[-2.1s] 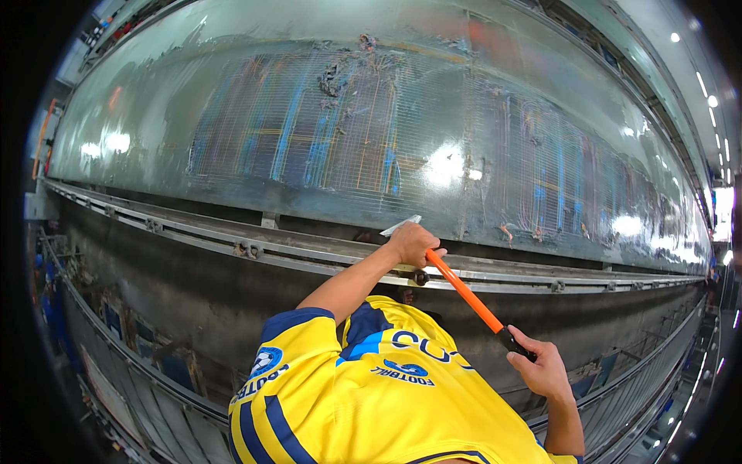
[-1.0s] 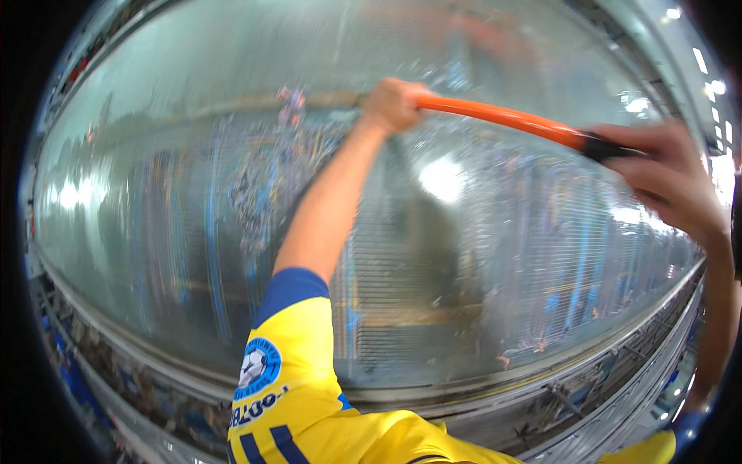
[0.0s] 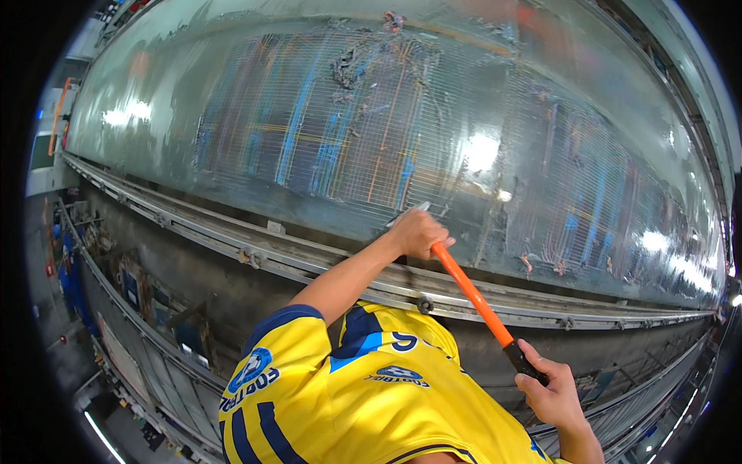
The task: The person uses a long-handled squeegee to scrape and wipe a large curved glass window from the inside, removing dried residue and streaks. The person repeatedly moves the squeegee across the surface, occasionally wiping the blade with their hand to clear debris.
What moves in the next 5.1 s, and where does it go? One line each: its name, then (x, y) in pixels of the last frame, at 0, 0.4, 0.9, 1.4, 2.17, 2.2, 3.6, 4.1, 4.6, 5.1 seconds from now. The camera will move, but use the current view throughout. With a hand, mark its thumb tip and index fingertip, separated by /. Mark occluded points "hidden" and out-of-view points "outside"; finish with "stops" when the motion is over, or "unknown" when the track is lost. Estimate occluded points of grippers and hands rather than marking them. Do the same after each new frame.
orange long-handled scraper: (473, 295) (515, 206) (520, 42) (519, 251) (498, 231) (502, 218) (447, 306) (506, 168) (486, 51) (467, 299)
left hand: (451, 242)/(427, 243) (476, 174)/(452, 179) (476, 39)/(469, 42) (494, 209)/(474, 206) (465, 191)/(439, 195) (467, 181)/(442, 185) (433, 250)/(409, 249) (465, 140)/(443, 147) (462, 29)/(445, 30) (447, 252)/(425, 248)
right hand: (518, 385)/(521, 353) (606, 275)/(593, 244) (592, 59)/(579, 49) (563, 333)/(563, 299) (575, 316)/(568, 282) (586, 298)/(576, 266) (484, 395)/(488, 357) (598, 226)/(579, 197) (538, 94)/(532, 72) (512, 385)/(514, 351)

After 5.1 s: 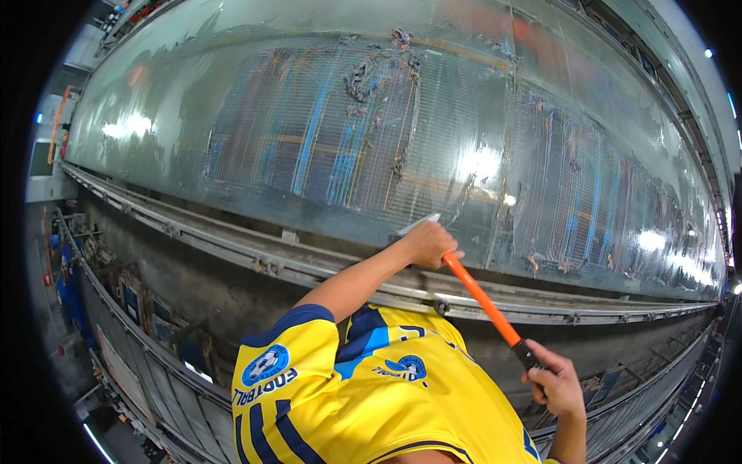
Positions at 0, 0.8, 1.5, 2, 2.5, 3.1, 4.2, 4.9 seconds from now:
orange long-handled scraper: (482, 298) (504, 186) (505, 146) (442, 303) (482, 202) (477, 60) (446, 257) (463, 61)
left hand: (460, 256)/(439, 253) (467, 161)/(447, 165) (479, 119)/(462, 118) (426, 252)/(403, 254) (449, 171)/(428, 182) (453, 44)/(436, 43) (426, 214)/(403, 219) (443, 42)/(427, 43)
right hand: (532, 375)/(530, 344) (588, 237)/(573, 215) (565, 204)/(556, 180) (489, 385)/(490, 351) (570, 252)/(556, 229) (522, 80)/(516, 75) (510, 342)/(502, 301) (508, 83)/(504, 79)

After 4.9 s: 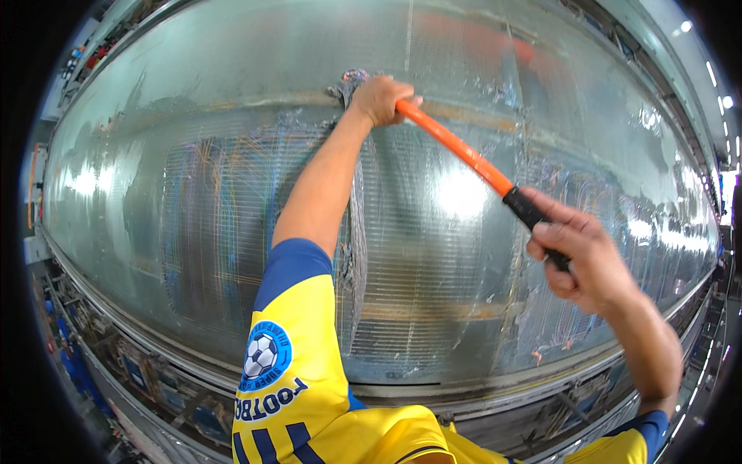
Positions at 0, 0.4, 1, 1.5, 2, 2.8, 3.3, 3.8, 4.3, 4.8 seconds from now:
orange long-handled scraper: (459, 147) (488, 359) (461, 399) (506, 187) (488, 306) (441, 413) (509, 216) (462, 287) (424, 436) (447, 393)
left hand: (421, 97)/(397, 101) (466, 296)/(446, 294) (441, 335)/(416, 337) (453, 144)/(431, 150) (455, 241)/(437, 240) (416, 346)/(392, 353) (456, 162)/(432, 169) (433, 221)/(413, 221) (408, 383)/(385, 384) (420, 322)/(393, 331)
right hand: (541, 233)/(526, 198) (529, 440)/(528, 406) outside/(505, 447) (617, 274)/(595, 236) (539, 394)/(537, 356) outside/(489, 454) (622, 323)/(601, 265) (518, 382)/(516, 342) outside outside/(506, 445)

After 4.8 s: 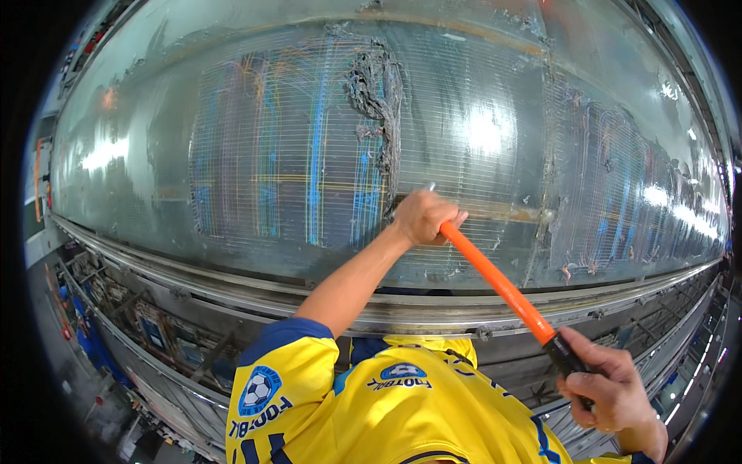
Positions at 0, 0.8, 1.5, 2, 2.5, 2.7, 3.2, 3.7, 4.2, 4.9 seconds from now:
orange long-handled scraper: (499, 281) (498, 80) (465, 343) (506, 212) (499, 50) (518, 123) (524, 144) (528, 140) (525, 131) (523, 184)
crumpled grey residue film: (376, 88) (376, 88) (376, 88) (376, 88) (376, 88) (376, 88) (376, 88) (414, 114) (328, 149) (350, 148)
left hand: (463, 218)/(436, 227) (461, 50)/(434, 50) (441, 277)/(415, 281) (459, 158)/(428, 169) (439, 37)/(420, 43) (463, 95)/(469, 74) (432, 26)/(423, 3) (424, 163)/(429, 147) (253, 155)/(252, 149) (288, 149)/(286, 142)
right hand: (573, 389)/(563, 336) (587, 149)/(570, 121) (512, 425)/(517, 402) (604, 318)/(606, 267) (600, 95)/(590, 67) (578, 217)/(581, 197) (513, 237)/(525, 225) (522, 232)/(533, 216) (522, 223)/(531, 208) (518, 273)/(520, 262)

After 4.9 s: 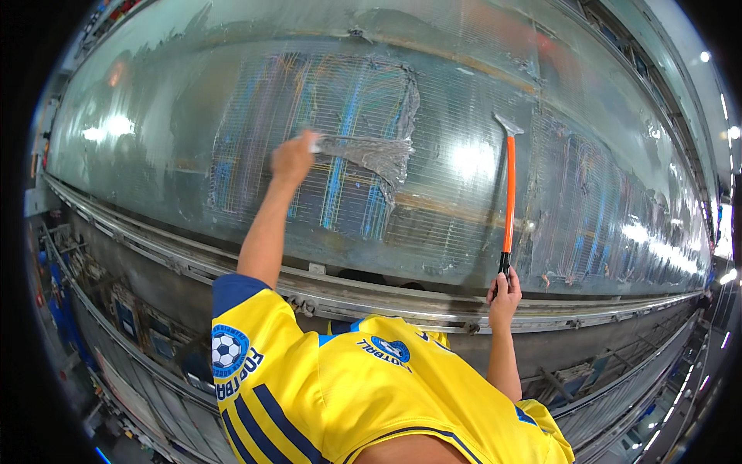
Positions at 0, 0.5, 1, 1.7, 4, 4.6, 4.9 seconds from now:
orange long-handled scraper: (510, 197) (491, 248) (472, 280) (505, 325) (481, 116) (456, 319) (442, 343)
crumpled grey residue film: (365, 152) (338, 146) (363, 160) (316, 151) stops
left hand: (311, 143)/(309, 137) (396, 154)/(374, 137) (342, 148)/(341, 149) (454, 253)/(467, 241) (453, 91)/(437, 92) (445, 267)/(425, 264) (434, 292)/(413, 287)
right hand: (503, 274)/(504, 265) (490, 327)/(495, 315) (490, 362)/(497, 346) (525, 399)/(533, 383) (547, 157)/(527, 144) (485, 401)/(487, 376) (468, 424)/(471, 394)

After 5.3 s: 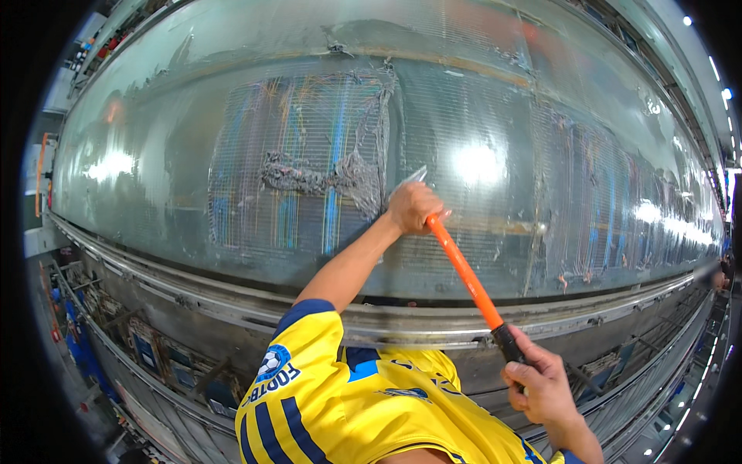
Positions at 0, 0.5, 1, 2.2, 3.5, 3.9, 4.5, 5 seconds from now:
orange long-handled scraper: (466, 273) (477, 106) (454, 251) (153, 307) (135, 208) (164, 106) (156, 300) (139, 230)
left hand: (447, 214)/(425, 216) (451, 88)/(435, 90) (454, 291)/(447, 280) (127, 345)/(124, 332) (82, 231)/(81, 220) (111, 129)/(117, 129) (121, 333)/(120, 323) (88, 252)/(92, 239)
right hand: (508, 371)/(508, 331) (547, 169)/(537, 149) (458, 347)/(461, 320) (169, 283)/(184, 278) (173, 184)/(186, 193) (206, 82)/(210, 84) (185, 271)/(201, 268) (181, 201)/(194, 207)

